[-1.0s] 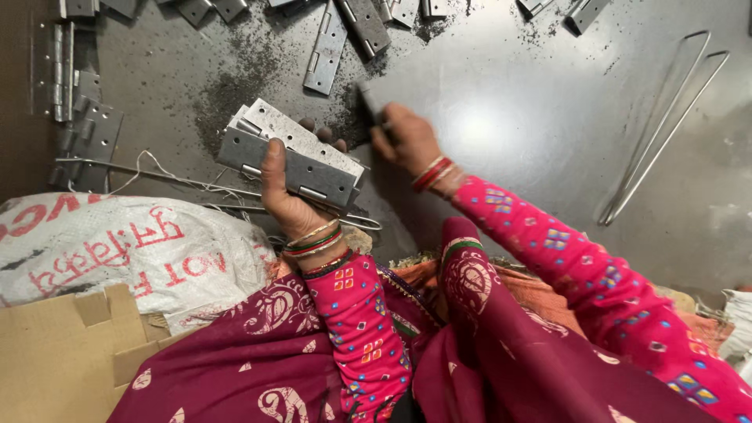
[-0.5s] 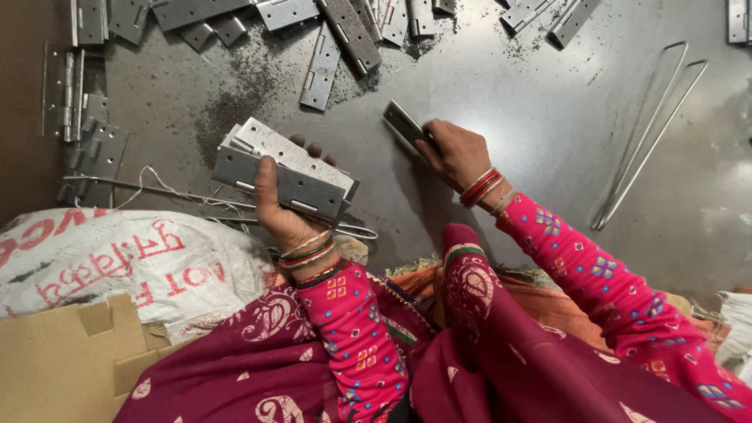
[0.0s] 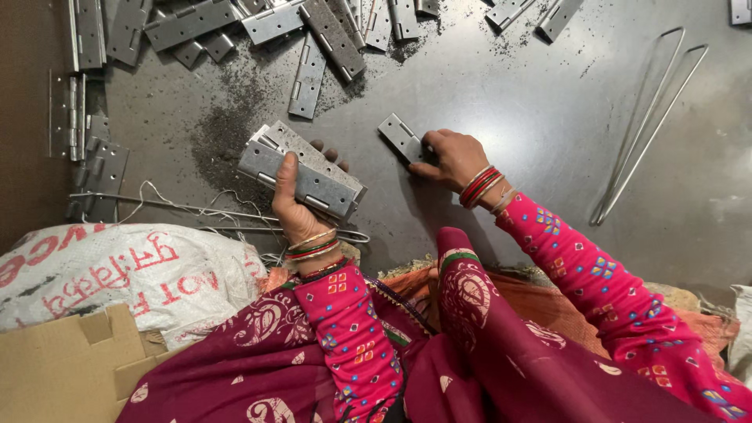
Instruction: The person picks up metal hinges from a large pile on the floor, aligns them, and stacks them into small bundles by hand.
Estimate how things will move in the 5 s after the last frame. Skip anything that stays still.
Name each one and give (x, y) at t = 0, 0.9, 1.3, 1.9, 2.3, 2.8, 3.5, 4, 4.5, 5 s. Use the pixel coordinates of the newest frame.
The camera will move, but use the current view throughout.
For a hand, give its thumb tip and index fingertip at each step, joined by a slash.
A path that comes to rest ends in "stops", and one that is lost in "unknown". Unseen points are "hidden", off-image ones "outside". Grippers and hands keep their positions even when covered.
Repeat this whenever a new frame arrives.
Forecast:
stack of steel hinges: (302, 174) (319, 168) (354, 160) (462, 167) (462, 172) (455, 169) (478, 183) (509, 188) (492, 180) (485, 189)
single steel hinge: (404, 141) (443, 104) hidden hidden hidden hidden hidden hidden hidden hidden
left hand: (285, 159)/(302, 142) (306, 151)/(328, 139) (354, 150)/(360, 140) (493, 184)/(458, 135) (473, 190)/(458, 147) (455, 187)/(451, 140) (472, 201)/(475, 151) (494, 202)/(495, 142) (478, 192)/(489, 143) (471, 216)/(485, 161)
right hand: (415, 165)/(429, 148) (453, 128)/(454, 103) (387, 180)/(383, 145) (490, 195)/(480, 135) (464, 202)/(462, 140) (462, 181)/(451, 155) (468, 200)/(469, 168) (496, 203)/(520, 153) (484, 190)/(492, 155) (474, 202)/(483, 167)

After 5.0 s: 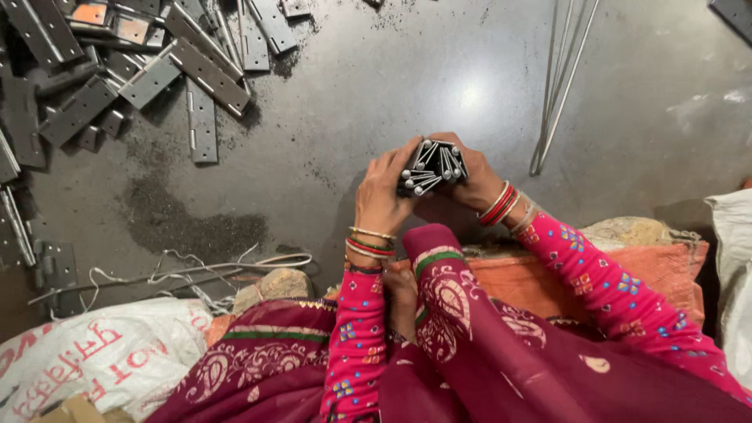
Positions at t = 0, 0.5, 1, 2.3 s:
stack of steel hinges: (431, 167) (452, 183) (421, 152) outside
left hand: (425, 198)/(418, 142) (422, 194)/(425, 140) (429, 176)/(402, 138) (380, 181)/(369, 157)
right hand: (427, 181)/(423, 145) (461, 180)/(455, 137) (433, 177)/(425, 145) outside

